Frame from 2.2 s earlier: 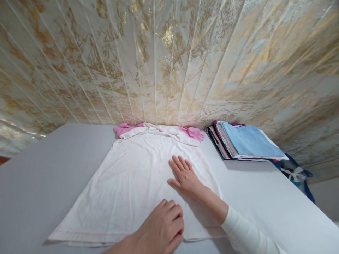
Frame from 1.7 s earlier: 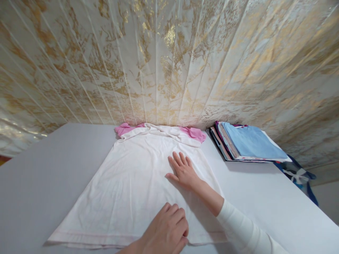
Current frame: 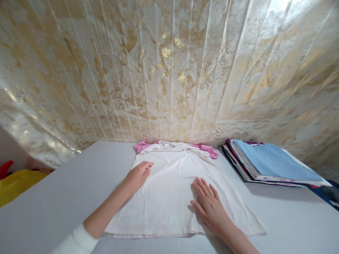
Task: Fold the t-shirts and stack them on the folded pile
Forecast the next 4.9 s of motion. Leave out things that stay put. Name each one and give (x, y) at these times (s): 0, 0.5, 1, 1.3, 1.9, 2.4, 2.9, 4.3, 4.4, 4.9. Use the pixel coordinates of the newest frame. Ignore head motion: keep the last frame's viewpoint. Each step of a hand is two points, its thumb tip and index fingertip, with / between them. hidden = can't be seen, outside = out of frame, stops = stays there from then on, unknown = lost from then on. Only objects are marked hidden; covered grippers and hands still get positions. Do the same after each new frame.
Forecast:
left hand: (150, 170)/(154, 168) (153, 167)/(155, 160) (101, 220)/(119, 214) (103, 214)/(113, 213) (102, 218)/(109, 216) (97, 221)/(103, 223) (105, 209)/(113, 206) (143, 205)/(141, 207) (142, 204)/(140, 208) (148, 210)/(145, 211)
right hand: (192, 202)/(191, 185) (197, 200)/(191, 189) (165, 222)/(158, 226) (133, 229)/(133, 223) (131, 218)/(131, 221) (127, 230)/(129, 233) (144, 213)/(134, 205) (163, 210)/(159, 208) (163, 211)/(158, 209) (160, 217)/(158, 215)

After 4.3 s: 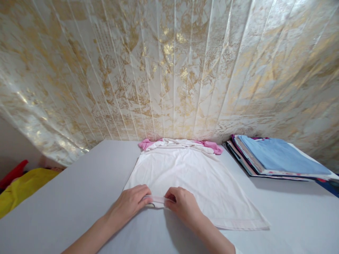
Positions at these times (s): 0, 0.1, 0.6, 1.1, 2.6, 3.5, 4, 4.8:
left hand: (151, 198)/(149, 200) (150, 198)/(148, 201) (156, 203)/(153, 204) (155, 205)/(152, 205) (156, 206)/(156, 208) (144, 189)/(139, 192) (167, 190)/(168, 190) (181, 192)/(177, 196)
right hand: (170, 203)/(166, 201) (170, 204)/(165, 202) (167, 209)/(165, 207) (162, 204)/(165, 207) (170, 208)/(165, 206) (190, 196)/(187, 195) (196, 195)/(193, 197) (198, 194)/(197, 197)

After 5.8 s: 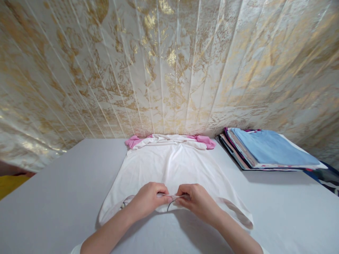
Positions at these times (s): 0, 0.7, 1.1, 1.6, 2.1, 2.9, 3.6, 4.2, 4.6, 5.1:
left hand: (172, 199)/(166, 204) (164, 190)/(159, 198) (161, 194)/(159, 197) (182, 192)/(180, 191) (183, 196)/(180, 197) (184, 195)/(183, 196) (187, 194)/(187, 198) stops
right hand: (180, 201)/(178, 204) (206, 193)/(211, 201) (214, 195)/(210, 194) (212, 195)/(208, 196) (210, 197)/(214, 202) (213, 194)/(208, 193) (228, 199)/(216, 196) (232, 198)/(224, 200) (236, 203)/(227, 201) (229, 196)/(234, 203)

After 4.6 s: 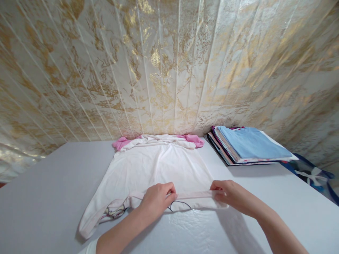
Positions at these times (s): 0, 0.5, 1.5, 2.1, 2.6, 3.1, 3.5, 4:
white t-shirt with pink sleeves: (157, 169) (157, 169) (153, 158) (159, 172) stops
left hand: (174, 195)/(174, 198) (175, 195)/(174, 199) (171, 175)/(168, 178) (178, 232)/(180, 229) (190, 215)/(191, 219) (192, 220)/(192, 224) (194, 222)/(195, 219) (196, 214)/(199, 216)
right hand: (220, 198)/(213, 197) (213, 192)/(218, 198) (208, 157)/(210, 162) (231, 209)/(219, 211) (209, 211)/(209, 215) (211, 214)/(208, 216) (211, 213)/(208, 216) (212, 209)/(210, 216)

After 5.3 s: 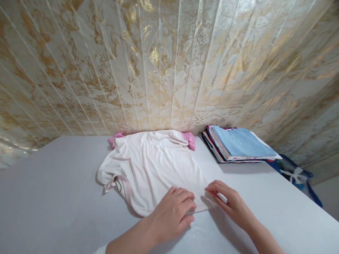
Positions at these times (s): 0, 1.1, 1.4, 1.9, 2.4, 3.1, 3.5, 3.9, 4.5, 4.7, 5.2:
white t-shirt with pink sleeves: (154, 167) (153, 171) (150, 173) (150, 175) (151, 177) (150, 178) stops
left hand: (195, 222)/(197, 212) (94, 200)/(103, 201) (66, 225)/(73, 235) (41, 245)/(65, 233) (57, 234)/(65, 236) (87, 234)/(88, 243) (82, 242)/(85, 251) (94, 241)/(97, 244) (98, 238)/(103, 242) (95, 241)/(99, 248) outside
right hand: (211, 194)/(206, 196) (183, 190)/(182, 174) (185, 190)/(184, 174) (194, 189)/(193, 174) (155, 219)/(152, 227) (159, 228)/(150, 232) (159, 234)/(152, 239) (131, 240)/(125, 241) (122, 234)/(116, 239) (120, 237)/(114, 241) (120, 242)/(113, 240)

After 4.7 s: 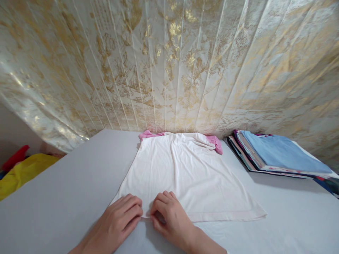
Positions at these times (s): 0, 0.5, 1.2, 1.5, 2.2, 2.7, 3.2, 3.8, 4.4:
white t-shirt with pink sleeves: (181, 173) (179, 174) (180, 175) (181, 175) (181, 176) (182, 176) (180, 178) (180, 180) (185, 163)
left hand: (138, 214)/(141, 221) (128, 227)/(132, 230) (123, 220)/(129, 221) (124, 217)/(128, 221) (116, 223)/(128, 222) (116, 224)/(128, 223) (117, 229)/(126, 231) (121, 229)/(132, 227) (139, 175)/(145, 177)
right hand: (156, 217)/(152, 219) (156, 221)/(152, 218) (150, 220)/(147, 195) (149, 219)/(147, 194) (148, 227)/(143, 206) (133, 225)/(135, 221) (132, 229)/(133, 229) (148, 172)/(147, 163) (160, 176)/(153, 167)

